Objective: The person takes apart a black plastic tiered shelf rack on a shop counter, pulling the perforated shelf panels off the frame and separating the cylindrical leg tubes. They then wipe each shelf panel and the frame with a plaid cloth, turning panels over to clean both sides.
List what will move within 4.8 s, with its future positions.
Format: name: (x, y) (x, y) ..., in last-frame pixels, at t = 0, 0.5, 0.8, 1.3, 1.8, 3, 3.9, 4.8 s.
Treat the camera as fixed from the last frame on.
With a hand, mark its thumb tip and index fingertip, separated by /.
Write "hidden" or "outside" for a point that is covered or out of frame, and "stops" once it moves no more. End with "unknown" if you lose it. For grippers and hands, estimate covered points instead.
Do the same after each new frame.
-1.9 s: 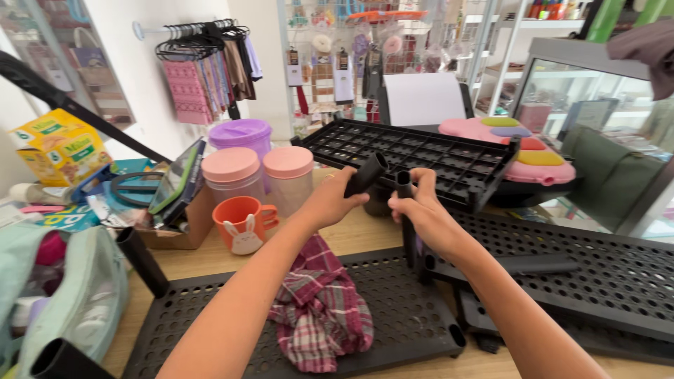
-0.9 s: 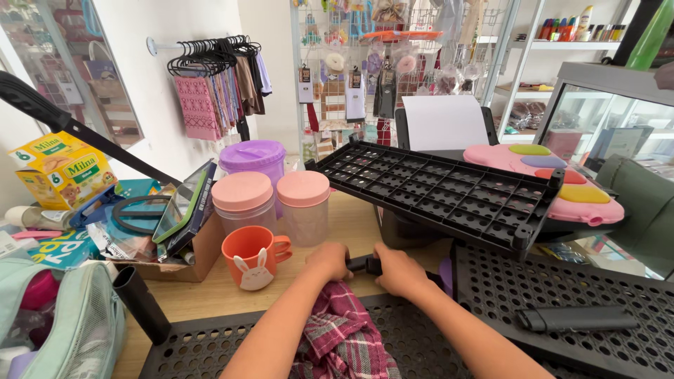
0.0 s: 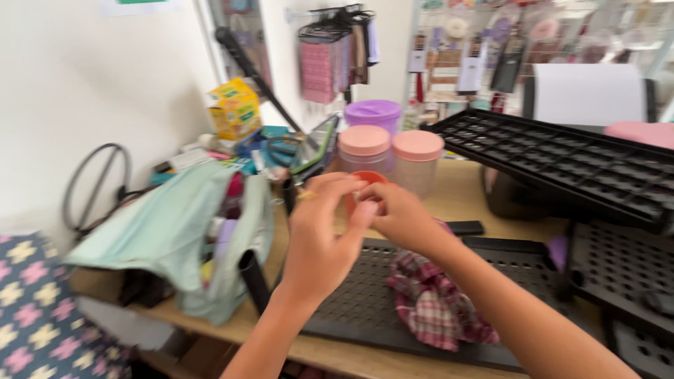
black plastic leg tube: (290, 200) (294, 208) (298, 210) (305, 200) (332, 160) (489, 234) (496, 236) (496, 236)
black plastic leg tube: (255, 282) (259, 289) (264, 284) (262, 279) (268, 239) (451, 216) (439, 215) (439, 215)
maroon plaid cloth: (437, 295) (437, 295) (437, 295) (437, 295) (437, 295) (437, 295) (465, 310) (508, 303)
black perforated shelf panel: (421, 295) (421, 295) (421, 295) (421, 295) (421, 295) (421, 295) (410, 287) (408, 284)
left hand: (364, 208)/(354, 190) (274, 305)/(248, 288) (270, 299)/(266, 280) (271, 293)/(270, 283) (277, 260)/(262, 242) (434, 219)/(431, 210) (344, 273)/(339, 245) (326, 265)/(316, 246)
right hand: (364, 217)/(363, 198) (288, 236)/(307, 211) (286, 236)/(302, 216) (289, 220)/(305, 204) (316, 190)/(327, 178) (486, 253)/(481, 224) (467, 306)/(447, 274) (501, 279)/(508, 256)

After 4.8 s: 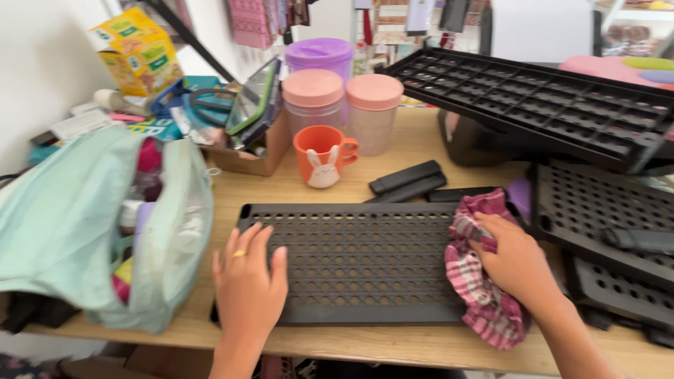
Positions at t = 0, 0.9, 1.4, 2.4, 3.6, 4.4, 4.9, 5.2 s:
maroon plaid cloth: (484, 268) (373, 273) (270, 260) (266, 309) (296, 278) (310, 305) (299, 286) (314, 300)
black perforated shelf panel: (379, 263) (391, 263) (392, 271) (394, 269) (387, 280) (408, 284) (408, 284) (397, 273)
left hand: (280, 253)/(265, 231) (219, 302)/(224, 286) (218, 302)/(224, 287) (219, 304)/(219, 292) (210, 311)/(191, 289) (258, 258)/(300, 238) (202, 210)/(218, 196) (265, 213)/(273, 201)
right hand: (475, 243)/(480, 218) (382, 259)/(348, 231) (263, 243)/(243, 210) (256, 298)/(231, 269) (289, 273)/(260, 237) (329, 284)/(294, 227) (299, 274)/(279, 238) (315, 291)/(301, 258)

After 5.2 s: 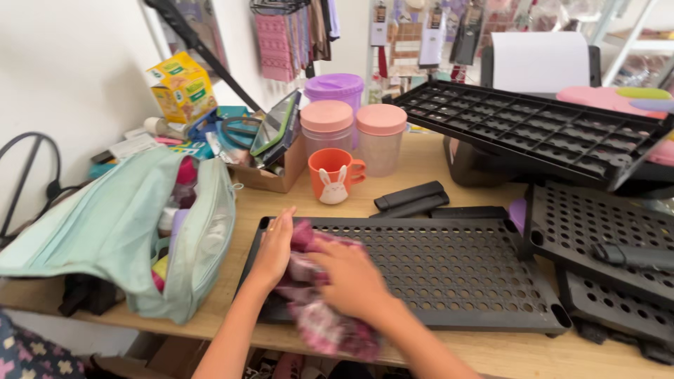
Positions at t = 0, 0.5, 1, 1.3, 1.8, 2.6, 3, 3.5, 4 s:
maroon plaid cloth: (324, 293) (433, 283) (439, 264) (489, 304) (467, 263) (473, 270) (480, 293) (443, 312) (365, 262)
black perforated shelf panel: (398, 270) (394, 264) (383, 267) (377, 271) (377, 271) (376, 274) (374, 271) (373, 269) (376, 264)
left hand: (286, 215)/(293, 207) (321, 244)/(306, 219) (310, 246)/(302, 222) (355, 251)/(340, 223) (402, 261)/(391, 230) (402, 259)/(390, 229) (401, 256)/(390, 225) (394, 254)/(381, 225) (288, 257)/(281, 232)
right hand: (326, 286)/(315, 256) (441, 274)/(426, 239) (445, 243)/(429, 220) (494, 292)/(485, 257) (467, 246)/(476, 219) (473, 246)/(484, 225) (479, 270)/(489, 244) (455, 315)/(440, 273) (359, 253)/(361, 221)

